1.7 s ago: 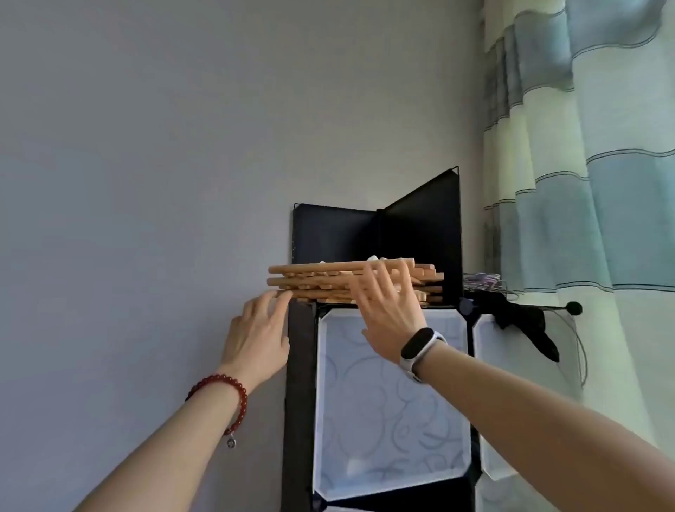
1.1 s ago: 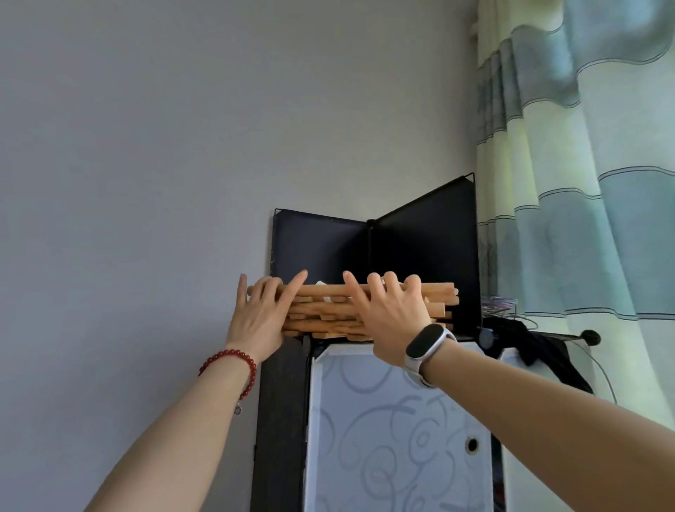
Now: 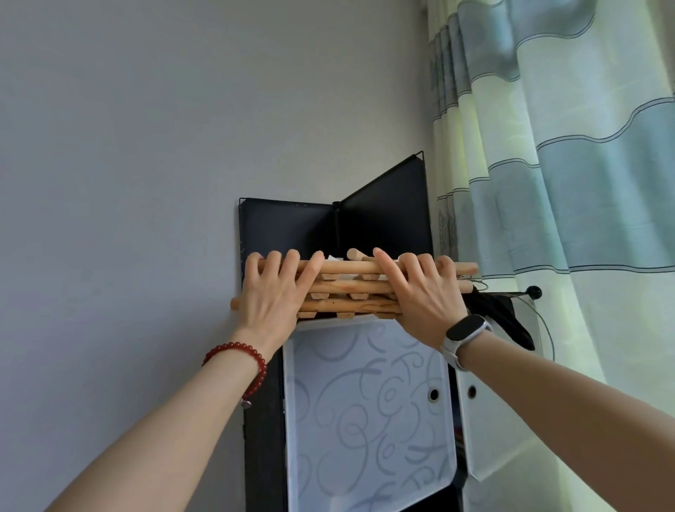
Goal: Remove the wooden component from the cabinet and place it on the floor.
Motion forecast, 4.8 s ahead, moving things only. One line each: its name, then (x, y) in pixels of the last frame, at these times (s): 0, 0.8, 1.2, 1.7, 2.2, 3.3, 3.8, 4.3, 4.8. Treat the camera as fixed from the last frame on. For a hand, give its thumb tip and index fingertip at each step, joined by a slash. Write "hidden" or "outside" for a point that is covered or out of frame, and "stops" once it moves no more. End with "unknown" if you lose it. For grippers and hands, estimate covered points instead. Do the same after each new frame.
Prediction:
stack of wooden slatted panels: (353, 292) (377, 303) (382, 308) (383, 315) (386, 322) (396, 337) (419, 364) (524, 441) hidden
wooden slatted panel: (361, 268) (383, 276) (386, 279) (386, 286) (389, 289) (397, 300) (420, 317) (525, 377) hidden
bundle of wooden sticks: hidden hidden (328, 264) (328, 275) (335, 276) (386, 278) (412, 291) (515, 336) hidden
left hand: (275, 303)/(309, 250) (301, 323)/(327, 268) (319, 343)/(324, 277) (322, 272)/(312, 294) (343, 282)/(318, 326) (325, 331)/(301, 344) (334, 371)/(316, 380) (394, 457)/(383, 474) unknown
right hand: (397, 307)/(383, 247) (416, 326)/(414, 266) (416, 329)/(415, 272) (423, 338)/(413, 280) (427, 343)/(415, 286) (438, 375)/(429, 323) (480, 396)/(458, 339) (646, 483)/(582, 413) unknown

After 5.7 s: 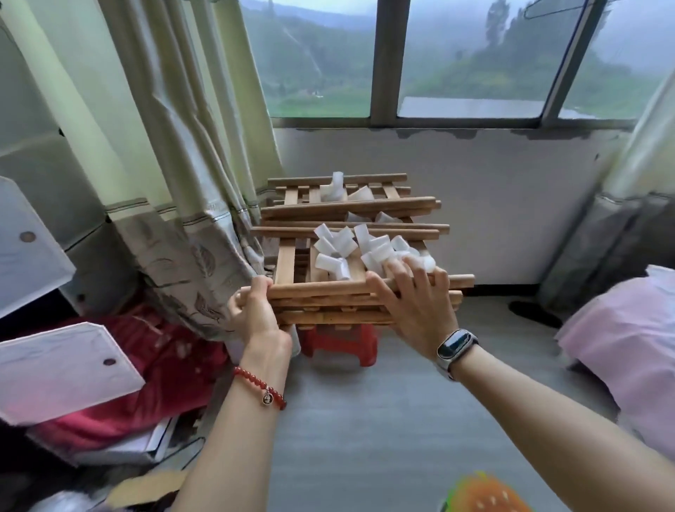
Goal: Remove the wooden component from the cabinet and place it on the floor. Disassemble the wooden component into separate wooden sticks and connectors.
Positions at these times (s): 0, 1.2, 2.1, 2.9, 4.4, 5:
stack of wooden slatted panels: (348, 272) (398, 455) (385, 461) (412, 459) (393, 457) (393, 457)
wooden slatted panel: (346, 234) (399, 438) (386, 453) (412, 455) (395, 454) (395, 454)
bundle of wooden sticks: (348, 217) (401, 434) (390, 445) (424, 461) hidden hidden
left hand: (272, 275)/(258, 283) (363, 460)/(357, 463) (374, 486)/(346, 473) (376, 472)/(372, 457) (171, 367)/(171, 361) (194, 381)/(183, 367)
right hand: (401, 286)/(377, 265) (416, 495)/(407, 473) (401, 491)/(402, 477) (396, 502)/(400, 482) (223, 343)/(218, 343) (206, 371)/(209, 373)

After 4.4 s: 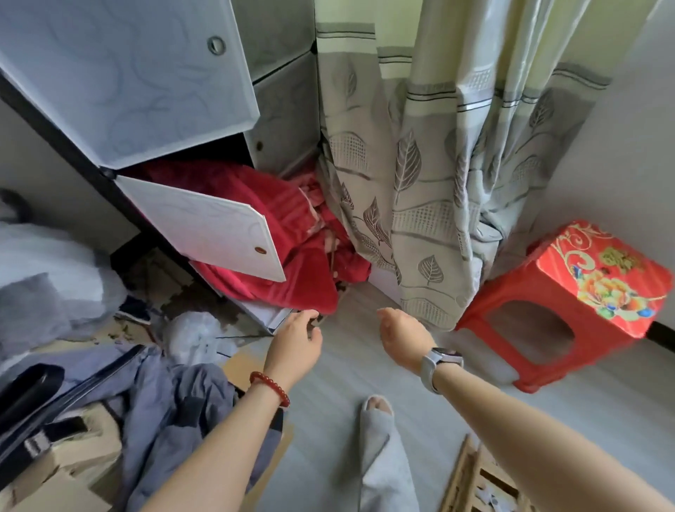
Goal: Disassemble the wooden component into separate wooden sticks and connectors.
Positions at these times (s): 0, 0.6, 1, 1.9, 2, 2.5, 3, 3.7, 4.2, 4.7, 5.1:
small wooden mallet: (332, 264) (332, 264) (343, 250) outside hidden hidden hidden outside outside outside outside
left hand: (314, 326)/(316, 310) (324, 280)/(319, 260) (322, 287)/(321, 268) (490, 492)/(492, 473) outside outside outside outside outside outside outside
right hand: (388, 324)/(379, 313) (338, 274)/(339, 277) (345, 277)/(344, 277) outside outside unknown

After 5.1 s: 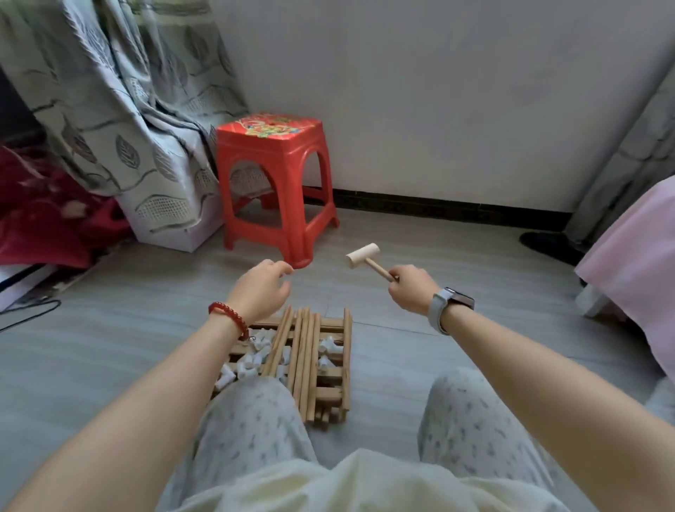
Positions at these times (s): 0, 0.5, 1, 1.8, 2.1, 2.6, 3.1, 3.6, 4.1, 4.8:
wooden slatted panel: (290, 361) (290, 361) (290, 361) (290, 361) (252, 367) (247, 391) (213, 414) (213, 414) (213, 414) (229, 409)
small wooden mallet: (377, 267) (349, 284) (376, 329) stops
bundle of wooden sticks: (299, 359) (299, 359) (299, 359) (280, 310) (266, 314) (266, 303) (336, 271) (401, 284) (395, 284) (392, 291)
left hand: (288, 279)/(292, 268) (284, 338)/(278, 308) (319, 377)/(309, 340) (290, 333)/(281, 310) (275, 336)/(258, 307) (259, 321)/(259, 300) (337, 292)/(335, 275) (353, 324)/(353, 292) (355, 323)/(353, 294) (297, 327)/(285, 314)
right hand: (396, 284)/(388, 291) (369, 293)/(360, 297) (383, 342)/(383, 337) (324, 334)/(327, 330) (311, 327)/(315, 324) (314, 322)/(315, 325) (334, 259)/(343, 260) (384, 288)/(381, 270) (370, 289)/(372, 275) (307, 326)/(313, 327)

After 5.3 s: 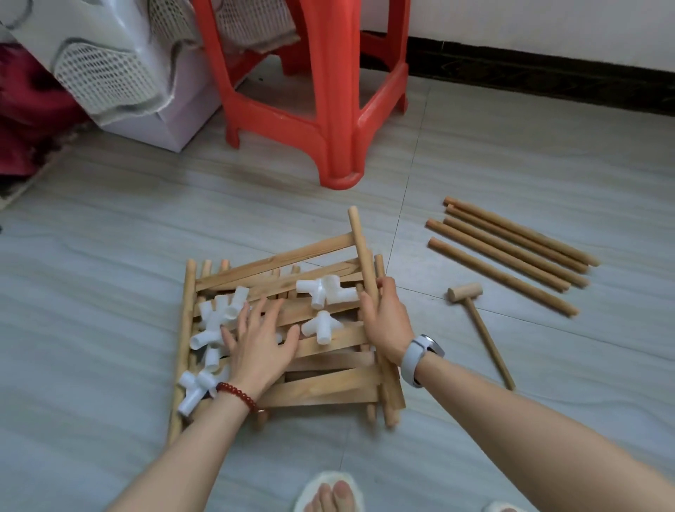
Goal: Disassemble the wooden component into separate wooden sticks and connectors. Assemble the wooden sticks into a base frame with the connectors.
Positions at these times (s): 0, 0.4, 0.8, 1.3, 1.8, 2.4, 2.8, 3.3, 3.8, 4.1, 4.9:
wooden slatted panel: (283, 322) (330, 272) (360, 252) (336, 231) (344, 238) (482, 267) (567, 312) (477, 450) (476, 498) (477, 511) outside
white plastic connector: hidden hidden hidden hidden (545, 419) (545, 419) (545, 419) (545, 419) (545, 419) (543, 422) (497, 386)
left hand: (295, 322)/(281, 295) (279, 294)/(263, 270) (301, 223)/(257, 215) (224, 188)/(234, 192) (223, 218)/(234, 187) (431, 239)/(435, 192) (585, 394)/(612, 284) (475, 467)/(466, 424) (469, 453)/(450, 425) (472, 425)/(455, 407) (511, 447)/(506, 425)
right hand: (361, 290)/(366, 284) (416, 263)/(419, 257) (475, 241)/(480, 227) (467, 235)/(473, 228) (459, 250)/(457, 237) outside outside outside outside (557, 429)/(576, 422) (523, 404)/(516, 384)

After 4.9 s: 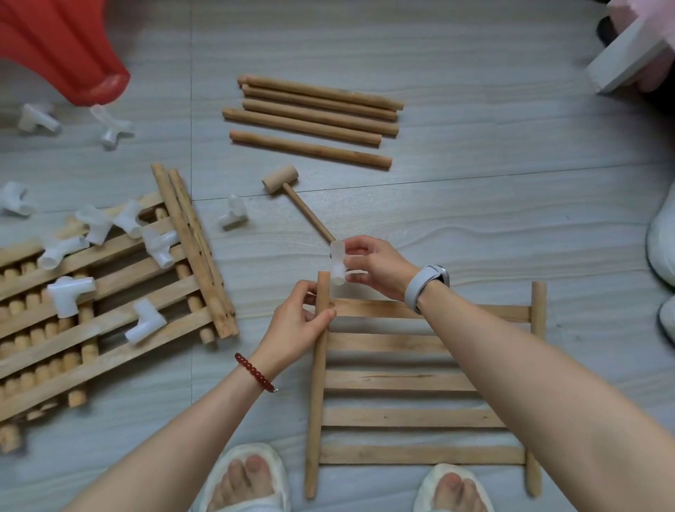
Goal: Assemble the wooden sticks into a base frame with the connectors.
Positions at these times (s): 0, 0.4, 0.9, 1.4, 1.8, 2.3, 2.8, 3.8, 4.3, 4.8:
white plastic connector: (339, 261) (335, 253) (329, 249) (329, 258) (324, 261) (327, 265) (325, 268) (323, 279) (317, 284) hidden
left hand: (334, 307)/(326, 291) (334, 307)/(326, 290) (337, 305)/(330, 290) (332, 303)/(327, 293) (330, 304)/(323, 295) (331, 304)/(324, 295) (328, 306)/(323, 299) (316, 314)/(313, 295) (197, 295)/(204, 282) (152, 320)/(140, 309)
right hand: (343, 265)/(334, 249) (336, 253)/(331, 237) (332, 248)/(329, 236) (333, 254)/(325, 242) (330, 248)/(320, 247) (337, 257)/(317, 250) (317, 248)/(312, 252) (343, 279)/(319, 259) (311, 277)/(302, 262) (307, 278)/(298, 255)

